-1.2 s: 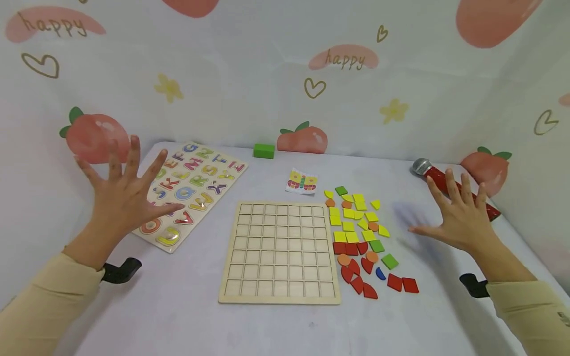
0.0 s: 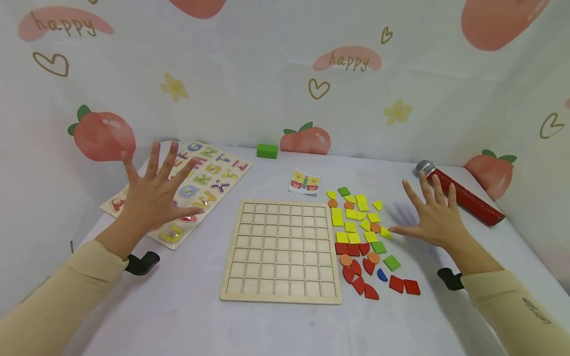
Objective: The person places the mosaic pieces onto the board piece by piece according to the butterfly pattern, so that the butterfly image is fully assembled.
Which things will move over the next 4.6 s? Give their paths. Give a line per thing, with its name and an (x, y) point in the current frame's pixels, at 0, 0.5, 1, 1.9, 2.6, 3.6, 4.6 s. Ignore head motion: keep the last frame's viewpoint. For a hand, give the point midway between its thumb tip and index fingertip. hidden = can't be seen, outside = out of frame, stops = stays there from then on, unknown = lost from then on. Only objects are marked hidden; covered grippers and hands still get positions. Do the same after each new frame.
yellow quarter-circle tile: (331, 195) (331, 195) (331, 195) (321, 186) (253, 215) stops
left hand: (193, 185) (219, 187) (244, 222) (253, 260) stops
right hand: (398, 205) (367, 198) (331, 193) (316, 184) (251, 212) (267, 203) (367, 196)

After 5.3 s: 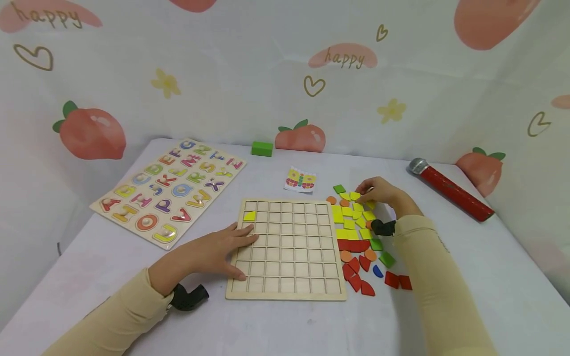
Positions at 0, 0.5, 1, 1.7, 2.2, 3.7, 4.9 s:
yellow square tile: (355, 196) (340, 185) (287, 199) (263, 216) stops
yellow quarter-circle tile: (371, 203) (371, 203) (371, 203) (371, 203) (371, 203) (371, 203) (332, 195)
right hand: (355, 197) (341, 182) (287, 197) (262, 215) (262, 212) (372, 202) (332, 191)

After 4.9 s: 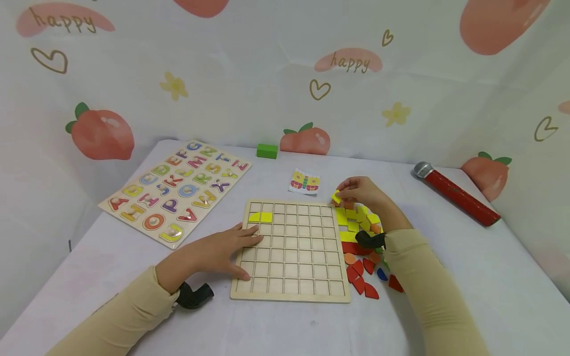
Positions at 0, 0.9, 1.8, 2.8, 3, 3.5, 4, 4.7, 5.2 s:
yellow quarter-circle tile: (337, 198) (279, 217) stops
orange round tile: (336, 204) (336, 204) hidden (335, 201) (336, 202) (336, 201) (305, 209) (295, 218) (295, 218)
right hand: (336, 193) (275, 215) (298, 200) (334, 203) (335, 202) (335, 197) (304, 206) (293, 216) (309, 204)

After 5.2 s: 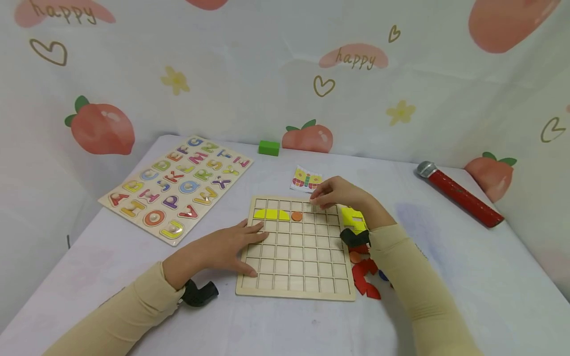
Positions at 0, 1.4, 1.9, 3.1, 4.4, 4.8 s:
yellow quarter-circle tile: hidden (352, 197) (355, 193) (309, 217) stops
right hand: (311, 202) (353, 198) (351, 192) (307, 215) (357, 199) (364, 207)

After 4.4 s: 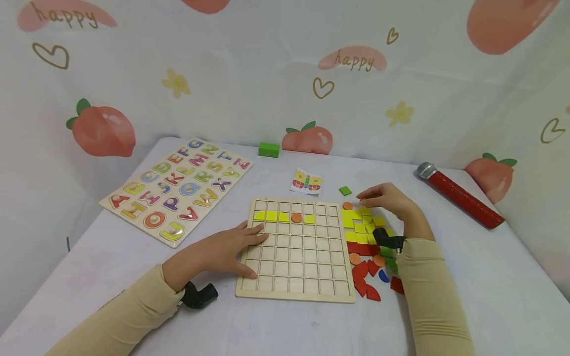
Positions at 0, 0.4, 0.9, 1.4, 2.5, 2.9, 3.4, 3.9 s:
yellow square tile: (366, 212) (365, 211) (366, 211) (361, 201) (321, 220) stops
right hand: (357, 200) (364, 208) (364, 211) (360, 197) (319, 217) (327, 211) (356, 209) (363, 220)

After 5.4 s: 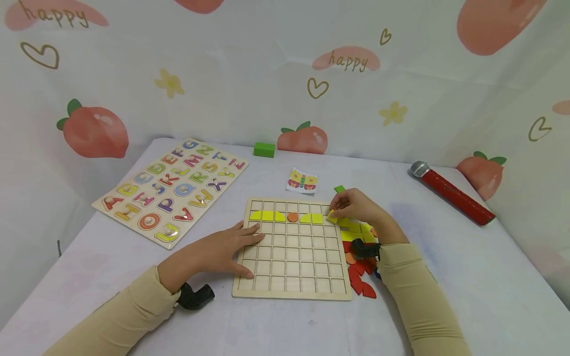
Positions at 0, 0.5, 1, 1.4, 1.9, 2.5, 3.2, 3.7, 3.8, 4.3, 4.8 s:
yellow square tile: hidden hidden hidden (343, 213) (341, 207) (294, 207) (254, 223) stops
right hand: (328, 214) (322, 218) (332, 208) (339, 214) (339, 207) (293, 205) (252, 223) (254, 224) (256, 223) (300, 206) (339, 199)

